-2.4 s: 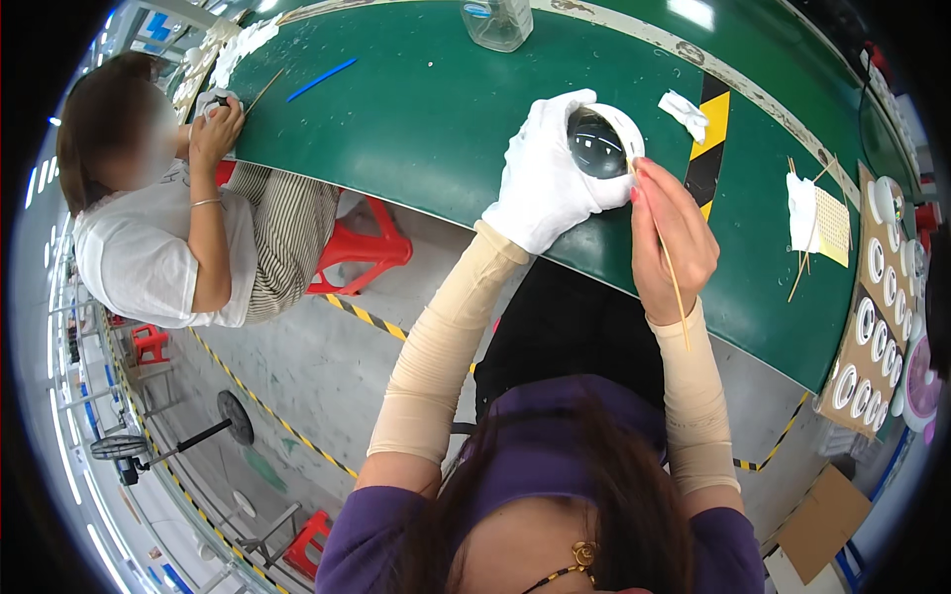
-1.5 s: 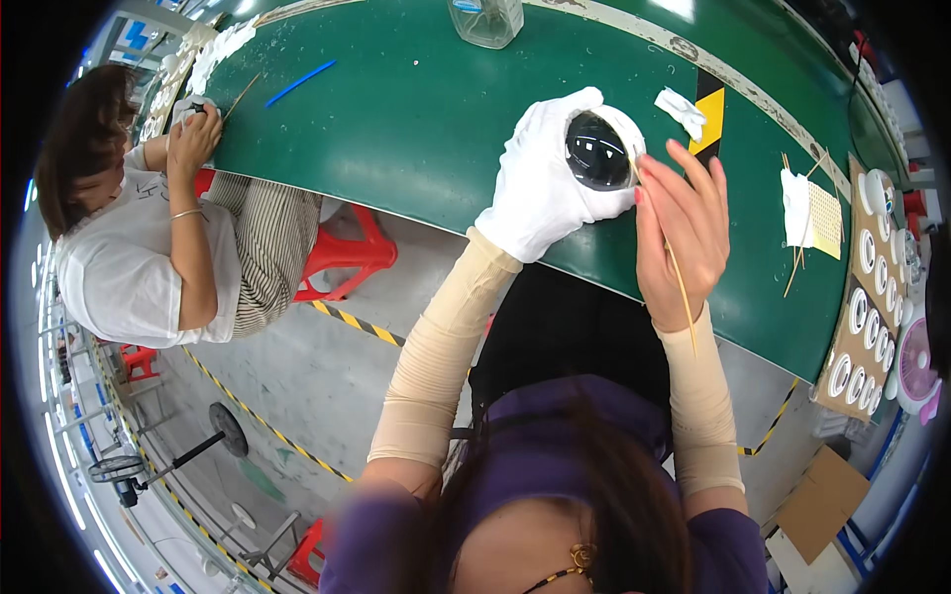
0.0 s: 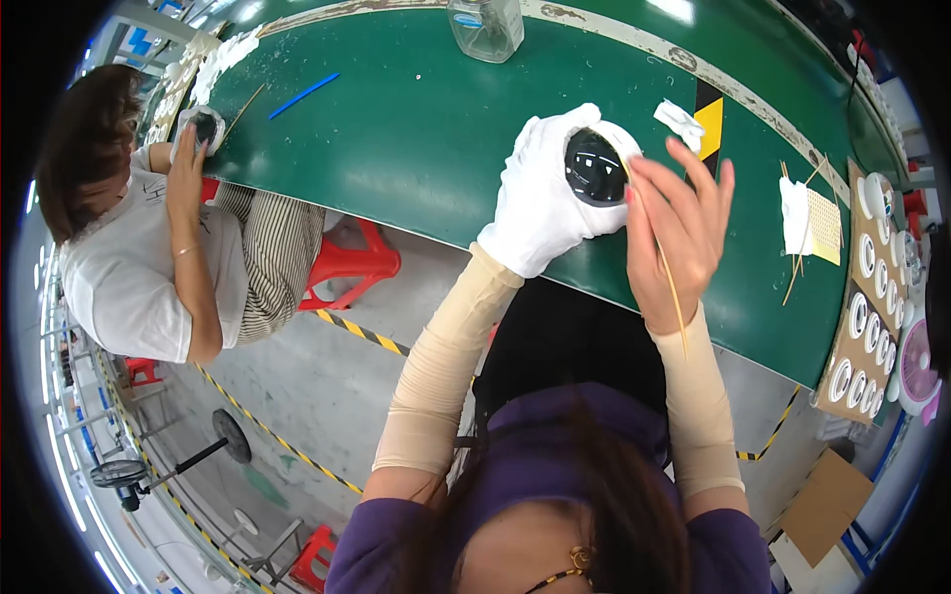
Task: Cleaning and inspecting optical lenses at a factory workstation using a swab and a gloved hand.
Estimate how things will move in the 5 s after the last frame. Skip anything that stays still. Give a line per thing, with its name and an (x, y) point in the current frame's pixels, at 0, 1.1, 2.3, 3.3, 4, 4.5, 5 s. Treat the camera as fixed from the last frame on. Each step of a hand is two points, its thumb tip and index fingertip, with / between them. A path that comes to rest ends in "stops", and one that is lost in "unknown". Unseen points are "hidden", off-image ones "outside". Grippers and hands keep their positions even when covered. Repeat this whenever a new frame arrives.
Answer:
thin wooden swab stick: (661, 252) (734, 230) (670, 236) (684, 262) (677, 240) (695, 189) (717, 168)
left hand: (625, 208)/(586, 119) (608, 209)/(593, 110) (620, 207)/(564, 107) (620, 201)/(571, 110) (627, 205)/(561, 116) (639, 191)/(567, 120) (649, 197)/(573, 118)
right hand: (636, 188)/(631, 174) (687, 215)/(679, 200) (640, 200)/(633, 175) (643, 202)/(645, 194) (635, 184)/(636, 176) (625, 148)/(623, 145) (641, 145)/(637, 144)

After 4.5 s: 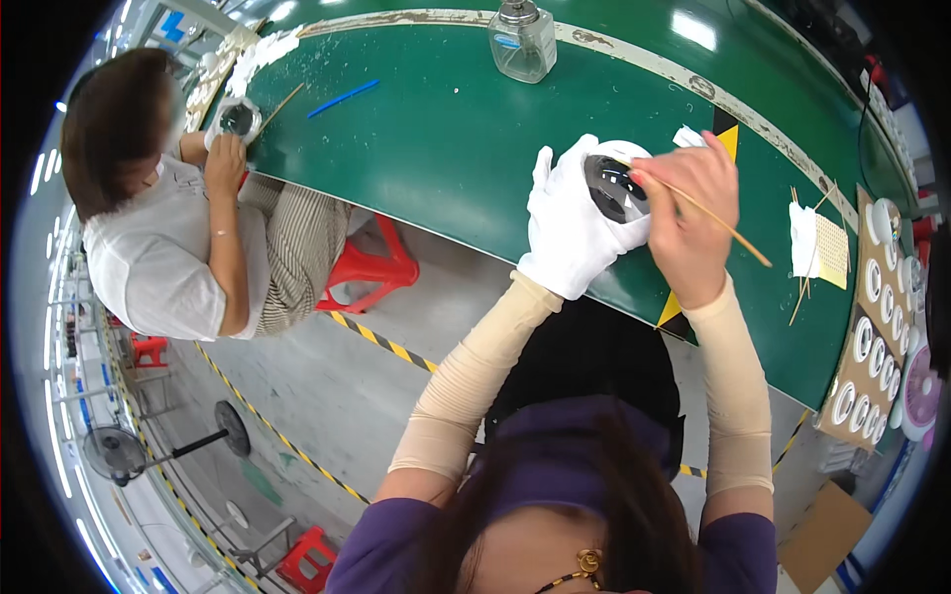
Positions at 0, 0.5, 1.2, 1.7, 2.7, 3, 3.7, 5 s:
thin wooden swab stick: (704, 209) (724, 190) (723, 186) (704, 173) (729, 249) (728, 253) (770, 186) (681, 269)
right hand: (643, 170)/(641, 168) (657, 168)/(653, 167) (648, 170)/(647, 166) (635, 161)/(634, 160) (674, 202)/(669, 199) (661, 197)/(665, 197) (712, 174)/(704, 162) (660, 222)/(647, 215)

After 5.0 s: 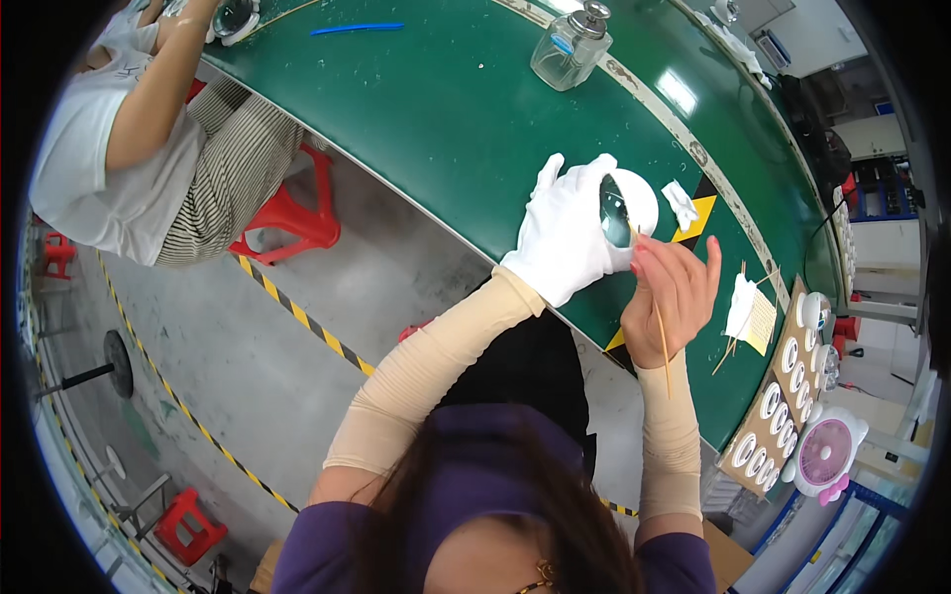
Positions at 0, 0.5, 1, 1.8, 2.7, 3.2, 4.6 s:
clear dome lens with white rim: (626, 208) (625, 206) (628, 208) (629, 210) (624, 207) (618, 209) (604, 203)
thin wooden swab stick: (655, 304) (651, 275) (656, 305) (654, 308) (706, 299) (673, 306) (621, 303)
left hand: (632, 245)/(607, 158) (627, 243)/(613, 157) (633, 250)/(608, 158) (629, 243)/(626, 158) (634, 245)/(621, 152) (611, 238)/(626, 166) (613, 244)/(588, 152)
right hand: (645, 257)/(641, 248) (644, 230)/(637, 217) (649, 255)/(643, 244) (650, 245)/(640, 230) (651, 244)/(651, 235) (646, 268)/(643, 252) (617, 261)/(630, 252)

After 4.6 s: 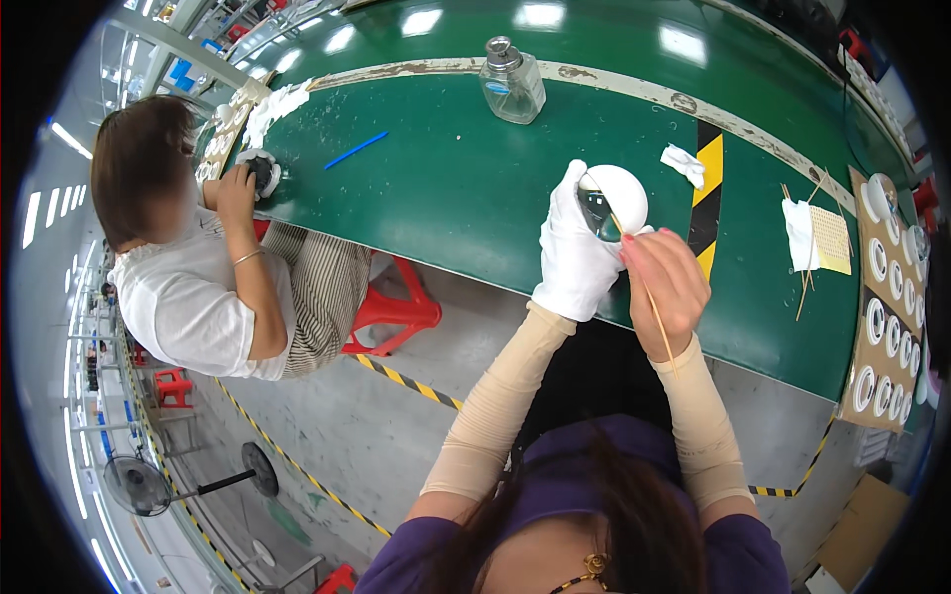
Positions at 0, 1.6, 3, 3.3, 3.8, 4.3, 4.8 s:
thin wooden swab stick: (646, 290) (723, 258) (717, 266) (656, 63) (724, 171) (563, 48) (537, 76)
small white wiping cloth: (684, 165) (684, 165) (684, 165) (684, 165) (681, 163) (499, 21) (494, 51)
left hand: (638, 235)/(573, 165) (642, 227)/(603, 146) (641, 238)/(617, 163) (644, 237)/(618, 160) (639, 238)/(613, 161) (641, 235)/(611, 161) (647, 238)/(618, 168)
right hand: (630, 252)/(631, 240) (712, 234)/(708, 229) (675, 201)/(661, 208) (591, 44)/(583, 44) (698, 148)/(698, 144) (520, 20)/(521, 14) (512, 52)/(515, 46)

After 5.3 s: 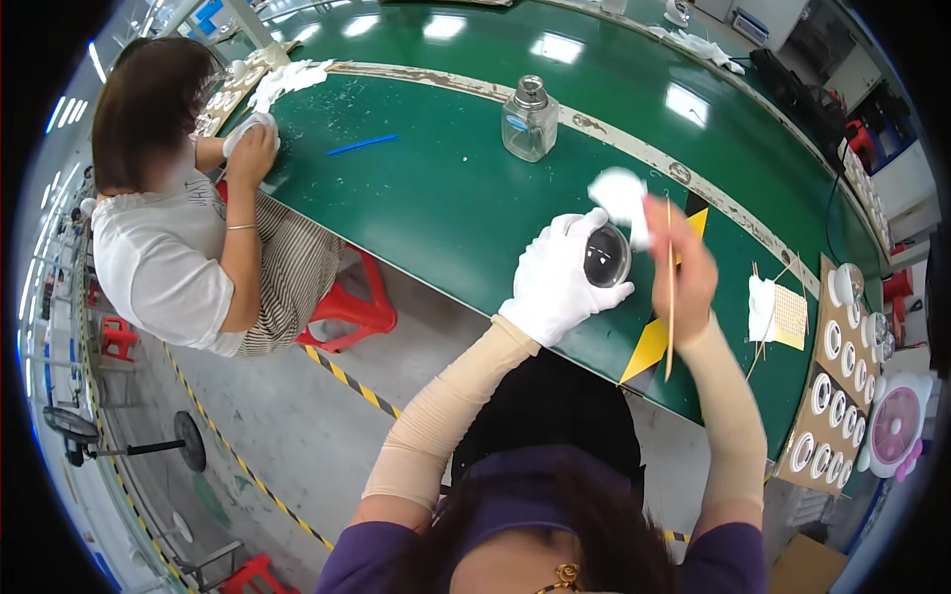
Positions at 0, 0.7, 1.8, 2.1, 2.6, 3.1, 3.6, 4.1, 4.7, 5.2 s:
thin wooden swab stick: (670, 285) (632, 324) (672, 306) (679, 316) (666, 325) (658, 337) (649, 341) (657, 348) (713, 223) (688, 328)
small white wiping cloth: (621, 200) (612, 247) (615, 241) (612, 237) (620, 230) (617, 237) (620, 237) (616, 235) (646, 256) (655, 252)
left hand: (618, 287)/(595, 213) (614, 293)/(590, 222) (614, 292)/(600, 225) (615, 295)/(595, 222) (618, 297)/(597, 223) (615, 292)/(598, 222) (612, 295)/(600, 223) (612, 293)/(596, 218) (605, 297)/(557, 208) (613, 304)/(585, 221)
right hand: (638, 231)/(638, 215) (618, 280)/(622, 277) (638, 271)/(633, 262) (644, 282)/(638, 273) (628, 284)/(627, 276) (627, 290)/(631, 283) (624, 295)/(628, 287) (624, 295)/(622, 288) (673, 242)/(664, 241) (655, 302)/(643, 291)

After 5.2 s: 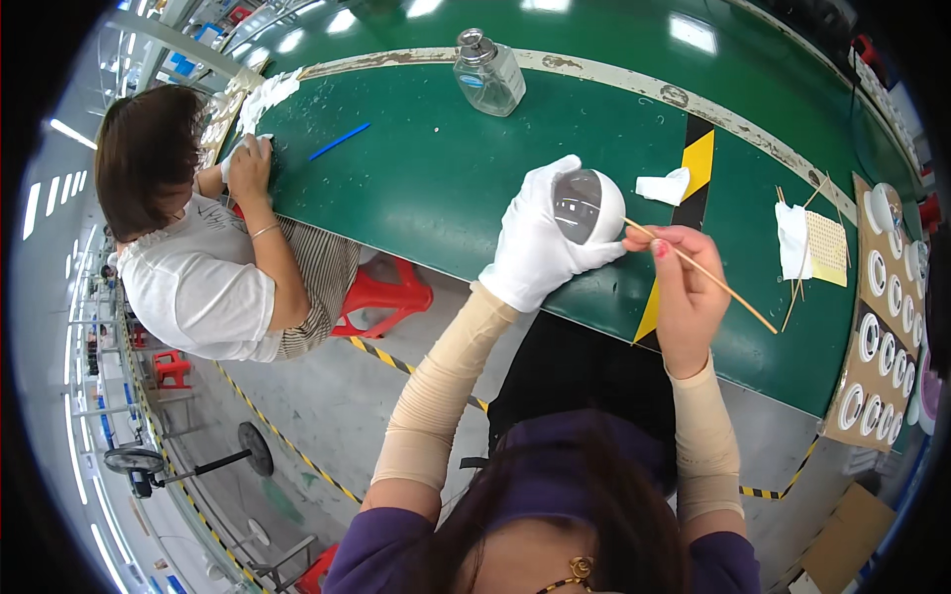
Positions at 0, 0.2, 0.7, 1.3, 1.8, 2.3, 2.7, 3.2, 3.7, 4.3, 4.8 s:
thin wooden swab stick: (703, 272) (676, 282) (684, 285) (673, 167) (698, 220) (644, 258) (640, 263) (656, 278) (670, 281) (683, 273) (685, 267)
left hand: (620, 251)/(572, 163) (627, 248)/(563, 175) (628, 256)/(567, 179) (581, 264)/(592, 160) (625, 260)/(568, 159) (634, 249)/(574, 169) stops
right hand: (660, 244)/(645, 233) (630, 246)/(628, 237) (649, 244)/(645, 241) (644, 173)/(628, 168) (661, 216)/(646, 214) (612, 231)/(590, 235) (620, 239)/(589, 237) (627, 253)/(596, 245) (640, 245)/(608, 245) (644, 252)/(618, 247) (637, 244)/(616, 243)

